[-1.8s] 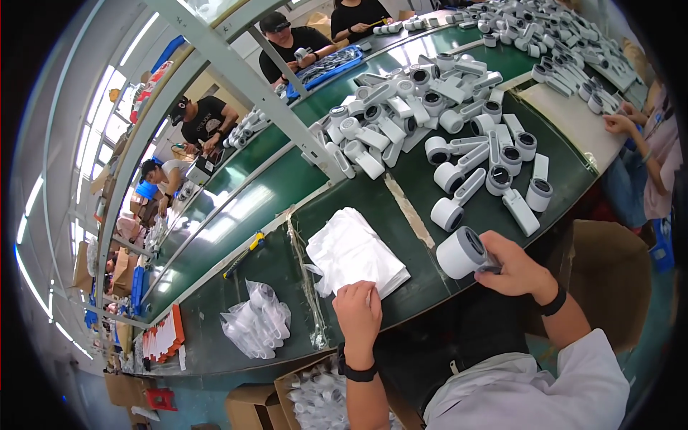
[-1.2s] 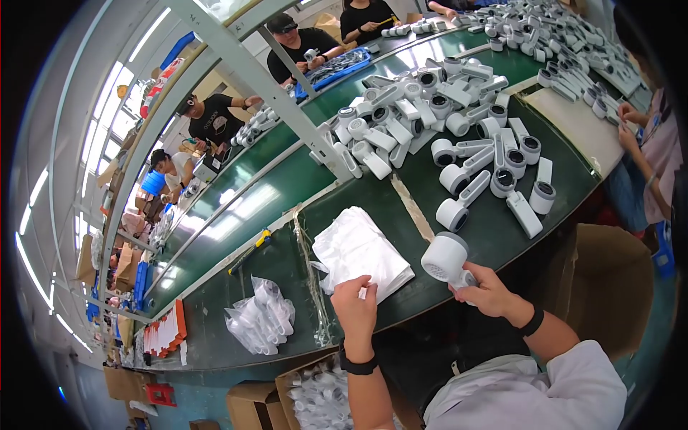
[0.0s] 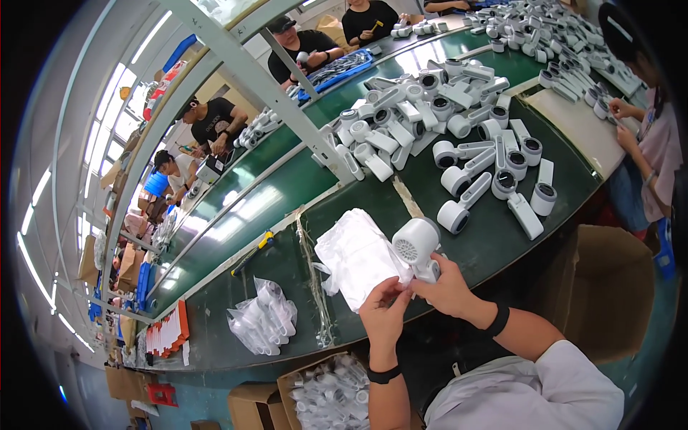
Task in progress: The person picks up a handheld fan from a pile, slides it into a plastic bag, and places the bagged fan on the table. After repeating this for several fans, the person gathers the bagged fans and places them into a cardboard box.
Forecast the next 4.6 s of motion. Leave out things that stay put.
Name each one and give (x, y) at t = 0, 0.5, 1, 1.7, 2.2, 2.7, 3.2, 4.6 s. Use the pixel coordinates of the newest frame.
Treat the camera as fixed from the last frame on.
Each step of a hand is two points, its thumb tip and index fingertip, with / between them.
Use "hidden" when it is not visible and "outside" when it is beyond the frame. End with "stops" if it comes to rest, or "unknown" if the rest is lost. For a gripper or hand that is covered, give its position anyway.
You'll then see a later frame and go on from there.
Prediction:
white handheld fan: (418, 248) (432, 247) (428, 252) (428, 312) (420, 287) (429, 268) (367, 293) (269, 300)
clear plastic bag: (362, 261) (370, 264) (371, 265) (376, 264) (380, 271) (425, 273) (373, 294) (272, 302)
left hand: (406, 290)/(395, 276) (381, 282)/(383, 275) (387, 294)/(379, 277) (399, 284)/(402, 276) (413, 295)/(411, 285) (425, 311)/(417, 297) (392, 323)/(388, 301) (286, 319)/(258, 321)
right hand: (410, 282)/(412, 264) (427, 276)/(428, 259) (429, 275)/(428, 254) (445, 323)/(427, 278) (426, 307)/(424, 273) (429, 282)/(428, 263) (419, 296)/(418, 288) (423, 297)/(426, 298)

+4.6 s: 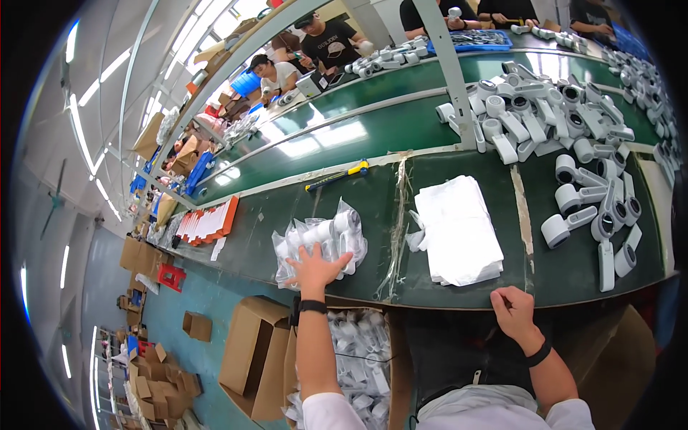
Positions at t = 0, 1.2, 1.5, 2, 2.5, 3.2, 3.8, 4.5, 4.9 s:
white handheld fan: (342, 229) (342, 229) (342, 229) (342, 229) (314, 242) hidden hidden hidden hidden
clear plastic bag: (344, 232) (344, 232) (344, 232) (344, 232) (315, 246) hidden hidden hidden hidden
bunch of bagged white fans: (318, 244) (314, 245) (317, 244) (319, 242) (293, 262) (318, 398) (337, 394) (330, 387) hidden
left hand: (348, 255)/(315, 246) (338, 261)/(315, 252) (342, 259)/(317, 249) (342, 255)/(320, 249) (318, 278)/(296, 276) (336, 403)/(322, 412) (367, 401)/(350, 402) (346, 395)/(337, 396) (327, 352)/(323, 350)

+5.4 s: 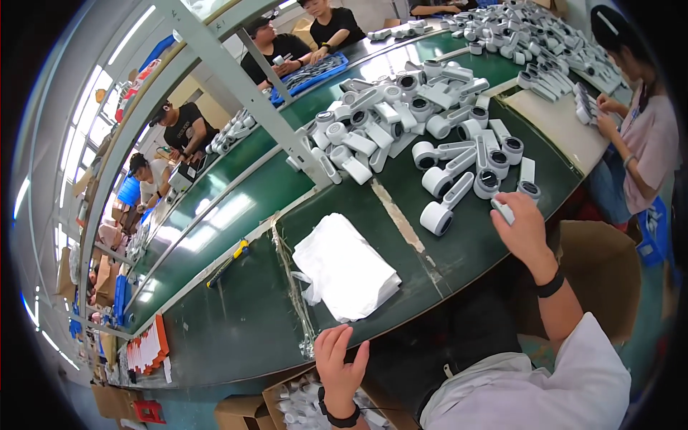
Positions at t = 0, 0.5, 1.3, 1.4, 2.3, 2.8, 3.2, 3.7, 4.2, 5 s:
white handheld fan: (496, 199) (497, 196) (444, 252) (406, 260) (384, 247) (366, 250) (387, 237) (401, 312) (389, 287) (381, 301)
clear plastic bag: (346, 267) (346, 267) (344, 264) (344, 264) (341, 273) (337, 273) (345, 276) (343, 271) (351, 273) (373, 310)
left hand: (363, 344)/(350, 330) (375, 312)/(370, 299) (359, 287)/(350, 281) (361, 289)/(351, 281) (333, 284)/(330, 280) (354, 284)/(344, 274) (319, 288)/(321, 285) (355, 279)/(355, 277) (375, 292)/(369, 288) (398, 324)/(388, 302)
right hand: (497, 214)/(501, 198) (501, 229)/(505, 204) (437, 292)/(433, 259) (402, 298)/(401, 265) (387, 283)/(395, 254) (364, 288)/(371, 259) (382, 272)/(388, 245) (425, 320)/(403, 264) (402, 305)/(386, 265) (394, 312)/(394, 283)

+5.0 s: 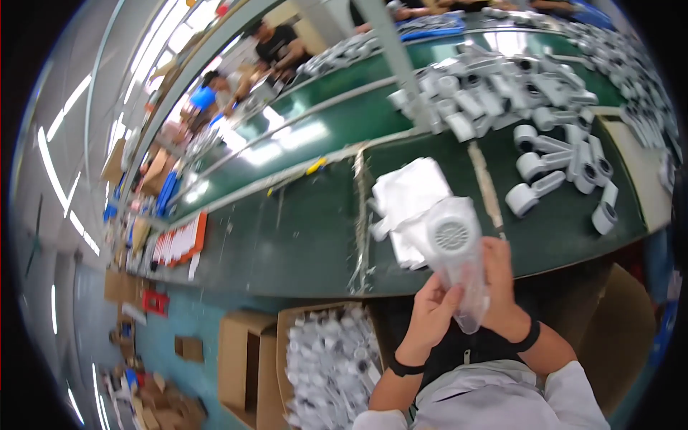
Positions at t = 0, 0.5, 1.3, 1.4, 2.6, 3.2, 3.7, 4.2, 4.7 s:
white handheld fan: (459, 253) (323, 267) (314, 243) stops
clear plastic bag: (453, 258) (323, 271) (314, 245) stops
white handheld fan: (533, 192) (533, 192) (535, 195) (534, 195) (506, 234) (494, 232) (483, 228) (476, 208) (449, 208)
clear plastic bag: hidden hidden (431, 209) (431, 209) (413, 215) (424, 210) (422, 210) (418, 211) (417, 215)
left hand: (456, 286)/(453, 262) (344, 290)/(331, 278) (409, 252)/(396, 233) (425, 256)/(417, 236) (392, 220)/(384, 222) (440, 253)/(433, 241) (435, 249)/(430, 247) (432, 244)/(429, 244) (425, 239)/(425, 235)
right hand: (460, 271)/(472, 242) (466, 278)/(463, 274) (549, 206)/(548, 182) (546, 205)/(542, 182) (513, 247)/(506, 235) (489, 258)/(493, 235) (473, 256)/(481, 233) (454, 238)/(478, 215) (437, 244)/(451, 217)

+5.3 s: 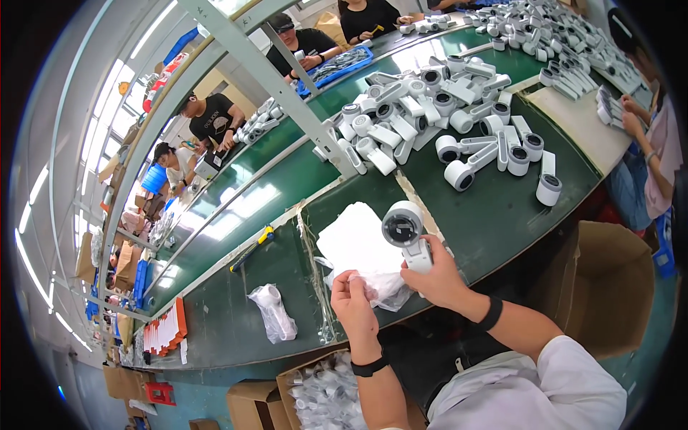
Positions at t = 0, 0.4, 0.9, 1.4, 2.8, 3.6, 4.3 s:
white handheld fan: (409, 235) (417, 299) (403, 277) (410, 259) (270, 314) stops
clear plastic bag: (367, 260) (370, 252) (371, 258) (412, 265) (271, 316) (266, 319) (266, 319)
white handheld fan: (470, 168) (470, 168) (470, 168) (470, 168) (470, 168) (470, 168) (446, 183)
left hand: (353, 274)/(356, 272) (379, 267)/(381, 265) (392, 279)/(387, 275) (404, 302)/(393, 290) (280, 342)/(264, 338) (398, 299)/(395, 286) (395, 306)/(391, 298)
right hand: (406, 270)/(413, 244) (436, 303)/(414, 258) (414, 292)/(407, 260) (411, 272)/(409, 257) (426, 298)/(427, 297) (486, 185)/(484, 169) (468, 203)/(473, 189)

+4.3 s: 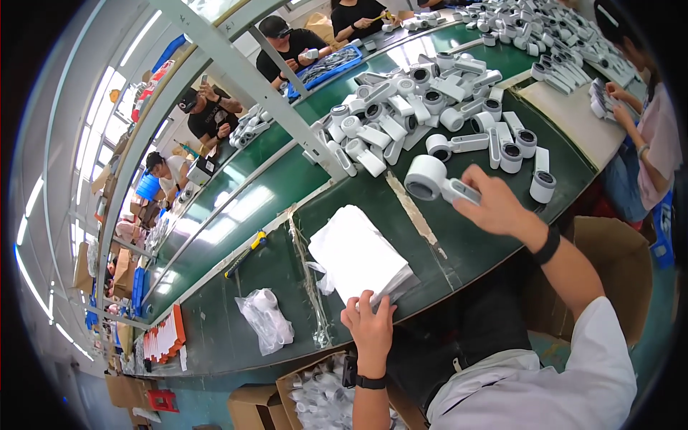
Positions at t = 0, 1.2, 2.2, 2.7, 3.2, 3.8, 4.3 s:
white handheld fan: (439, 183) (433, 240) (415, 276) (418, 259) (364, 284) (232, 350) (253, 322)
clear plastic bag: (361, 259) (367, 262) (369, 260) (417, 263) (368, 285) (232, 350) (253, 323)
left hand: (391, 308)/(386, 300) (374, 288)/(374, 282) (408, 283)/(406, 279) (406, 298)/(394, 284) (394, 313)/(387, 290) (255, 360)/(242, 360) (254, 346)/(247, 346)
right hand: (462, 203)/(467, 188) (423, 272)/(429, 258) (427, 297)/(419, 265) (422, 277)/(417, 256) (431, 281)/(429, 278) (420, 296)/(421, 293) (422, 293)/(425, 292)

